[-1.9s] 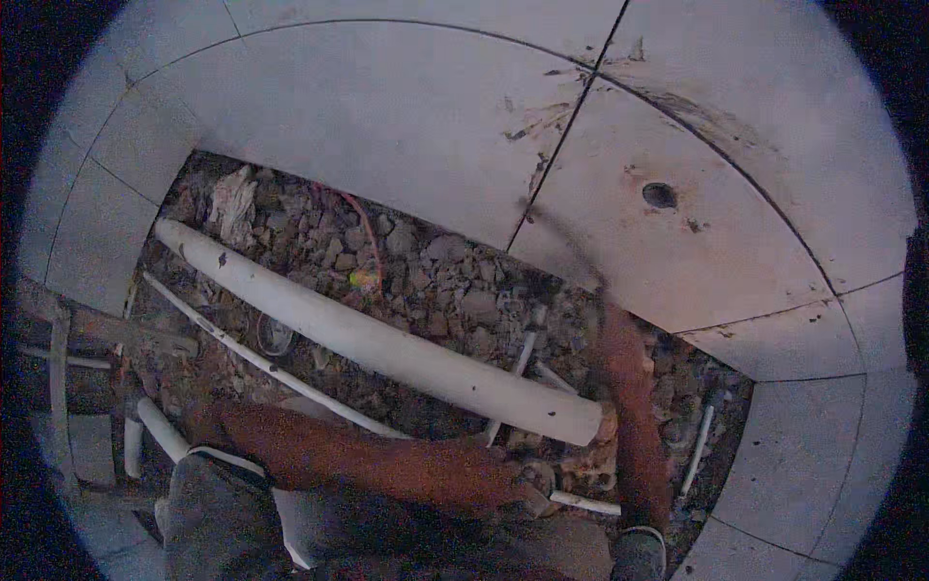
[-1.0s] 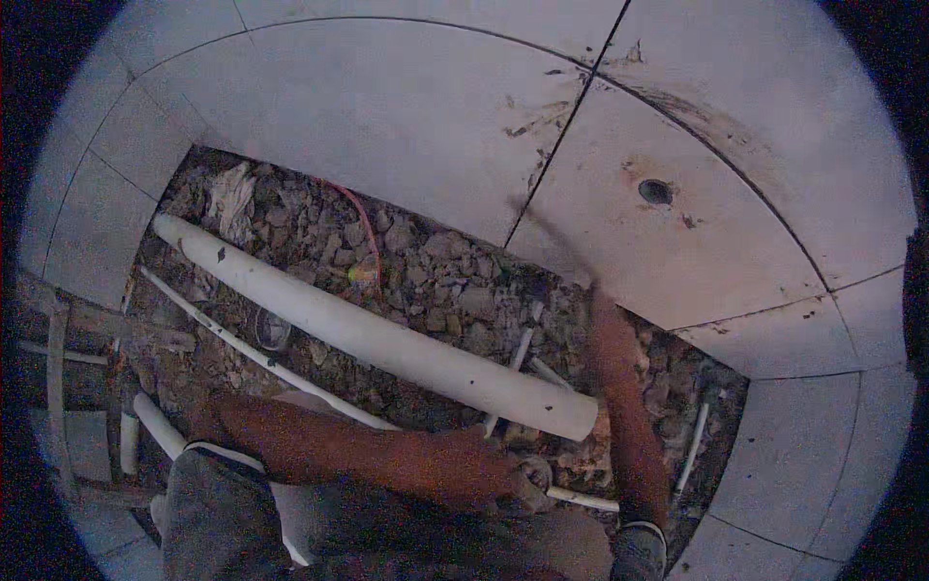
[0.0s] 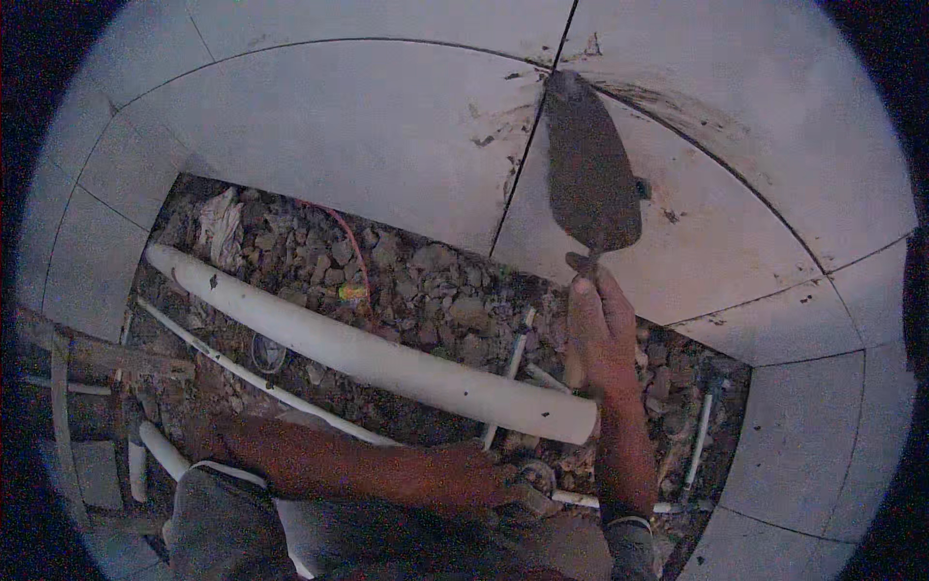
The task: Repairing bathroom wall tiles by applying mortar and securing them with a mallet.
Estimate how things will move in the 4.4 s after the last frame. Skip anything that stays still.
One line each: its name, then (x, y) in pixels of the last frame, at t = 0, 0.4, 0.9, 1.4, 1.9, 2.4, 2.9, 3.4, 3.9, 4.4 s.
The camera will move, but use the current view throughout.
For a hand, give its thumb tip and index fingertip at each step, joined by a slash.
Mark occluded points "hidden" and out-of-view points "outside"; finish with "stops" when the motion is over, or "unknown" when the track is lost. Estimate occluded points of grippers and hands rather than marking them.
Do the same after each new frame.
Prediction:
steel trowel with wooden handle: (595, 215) (601, 221) (515, 285) (596, 230) (530, 284) (512, 303) (499, 317) (492, 311) (555, 260) (624, 235)
right hand: (569, 292)/(575, 272) (557, 291)/(562, 287) (519, 326)/(537, 308) (552, 316)/(559, 299) (485, 359)/(497, 339) (478, 368)/(486, 355) (492, 343)/(478, 355) (485, 335)/(474, 340) (511, 333)/(519, 319) (613, 301)/(636, 283)

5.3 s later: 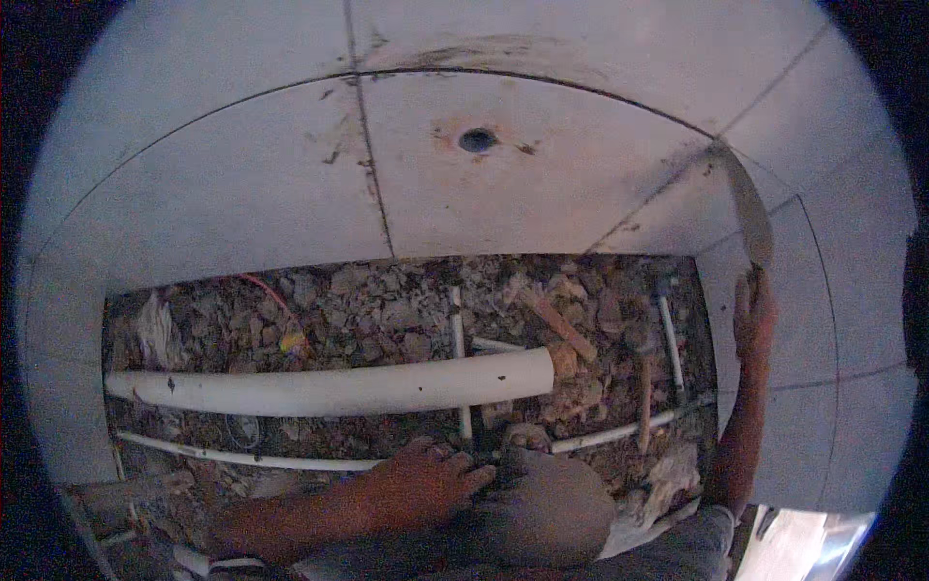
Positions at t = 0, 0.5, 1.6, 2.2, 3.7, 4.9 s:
steel trowel with wooden handle: (756, 240) (592, 154) (656, 176) (634, 230) (582, 199) (686, 195)
left hand: (455, 491)/(485, 466) (471, 478)/(499, 457) (447, 495)/(470, 464) (453, 486)/(462, 466) (466, 483)/(479, 460) (448, 505)/(471, 474)
right hand: (740, 281)/(746, 269) (574, 220)/(578, 199) (662, 228)/(672, 210) (625, 284)/(634, 272) (599, 259)/(608, 241) (688, 242)/(700, 227)

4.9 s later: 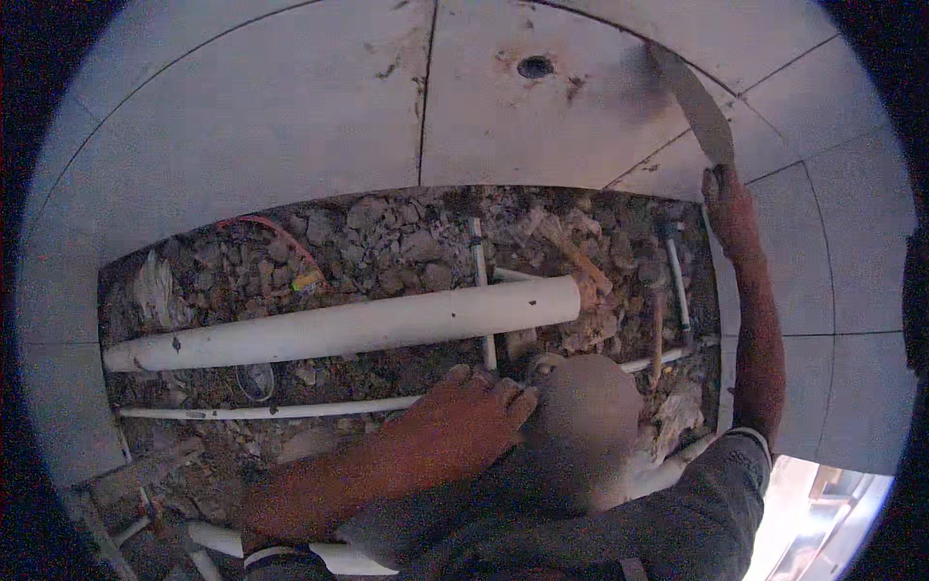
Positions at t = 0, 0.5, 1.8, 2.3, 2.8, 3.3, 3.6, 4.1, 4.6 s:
steel trowel with wooden handle: (713, 138) (602, 93) (760, 156) (780, 179) (754, 163) (713, 150) (665, 120) (770, 173) hidden
rubber mallet with wooden handle: (658, 322) (658, 322) (658, 322) (658, 322) (658, 322) (658, 322) (658, 322) (658, 322) (662, 298)
left hand: (507, 428)/(528, 393) (526, 433)/(534, 389) (510, 434)/(521, 392) (507, 446)/(515, 399) (511, 480)/(545, 444) (515, 460)/(547, 425) (518, 461)/(546, 428) (519, 469)/(551, 438) (527, 378)/(527, 355)
right hand: (714, 181)/(724, 169) (610, 143)/(626, 134) (751, 188)/(757, 175) (755, 210)/(765, 208) (729, 202)/(738, 200) (680, 203)/(693, 179) (645, 202)/(659, 168) (746, 218)/(759, 207) (646, 318)/(646, 309)

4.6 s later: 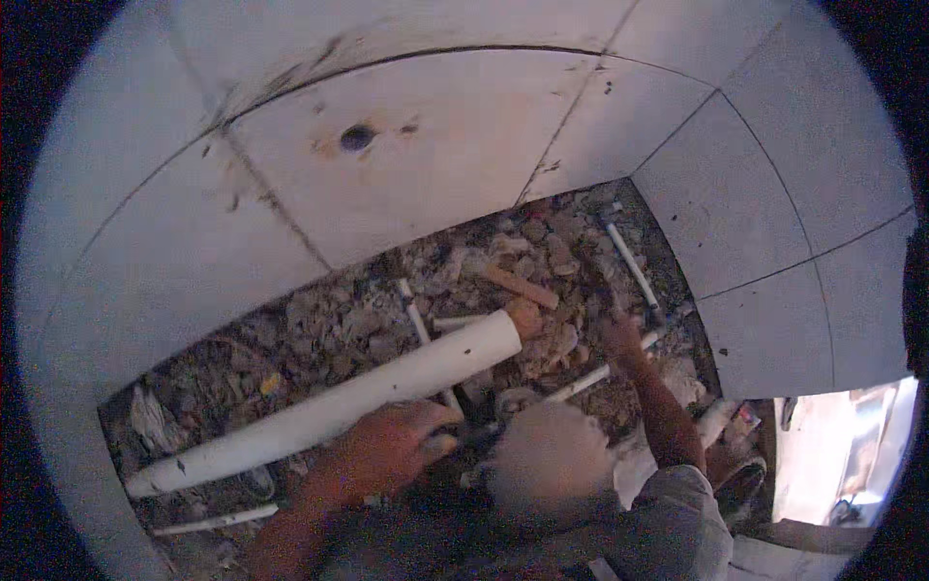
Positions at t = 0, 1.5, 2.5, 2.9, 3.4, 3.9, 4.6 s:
rubber mallet with wooden handle: (610, 298) (680, 257) (593, 219) (581, 249) (554, 254) (578, 253) (581, 257)
left hand: (451, 448)/(452, 422) (504, 159)/(540, 138) (514, 160)/(546, 142) (485, 182)/(513, 161) (465, 202)/(489, 183) (461, 206)/(485, 184) (465, 202)/(495, 179)
right hand: (603, 320)/(602, 310) (681, 274)/(687, 268) (585, 221)/(578, 191) (577, 257)/(568, 218) (536, 246)/(538, 221) (560, 238)/(558, 215) (564, 236)/(565, 214)

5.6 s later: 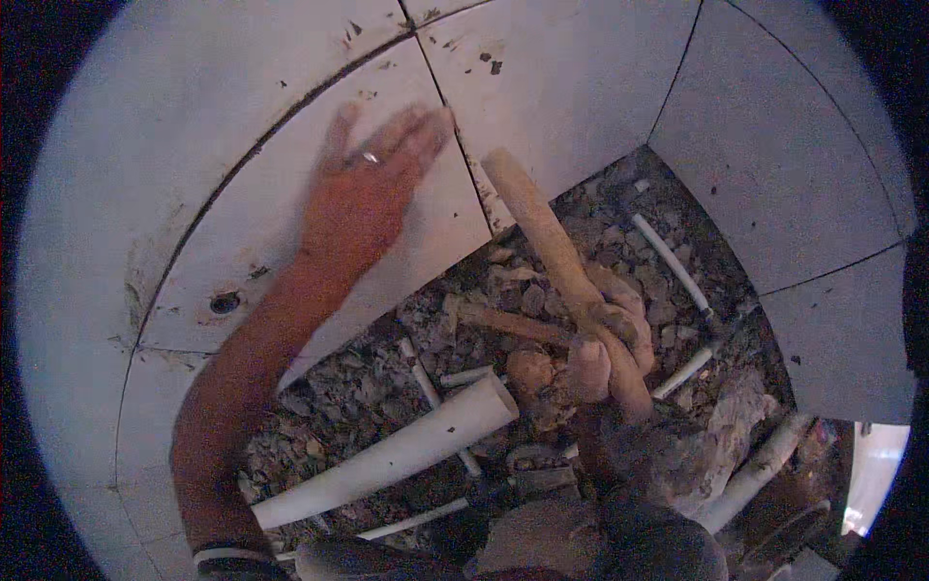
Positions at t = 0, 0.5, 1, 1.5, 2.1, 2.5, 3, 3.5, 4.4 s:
rubber mallet with wooden handle: (598, 317) (547, 303) (499, 334) (471, 346) (474, 373) (330, 448) (352, 399) (414, 376) (334, 413)
left hand: (403, 174)/(440, 126) (387, 154)/(441, 112) (384, 154)/(443, 111) (372, 152)/(424, 112) (190, 330)/(145, 352) (205, 327)/(156, 343) stops
right hand: (586, 335)/(596, 296) (528, 303)/(529, 267) (470, 339)/(471, 307) (434, 352)/(435, 308) (460, 378)/(458, 349) (312, 429)/(285, 390) (324, 386)/(311, 353) (362, 335)/(355, 293) (306, 400)/(288, 372)

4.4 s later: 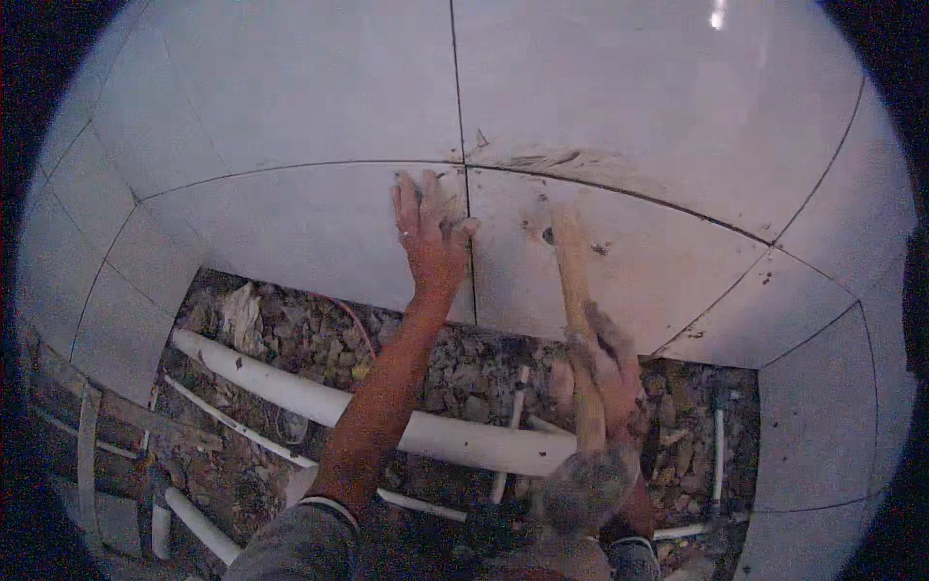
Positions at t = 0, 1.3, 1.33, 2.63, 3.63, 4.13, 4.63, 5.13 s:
rubber mallet with wooden handle: (585, 375) (518, 355) (521, 365) (684, 374) (705, 386) (733, 385) (706, 394) (640, 466)
right hand: (563, 349)/(580, 324) (500, 347)/(496, 318) (503, 340)/(499, 317) (674, 338)/(694, 307) (703, 351)/(715, 317) (731, 350)/(747, 327) (698, 354)/(695, 332) (636, 458)/(618, 447)

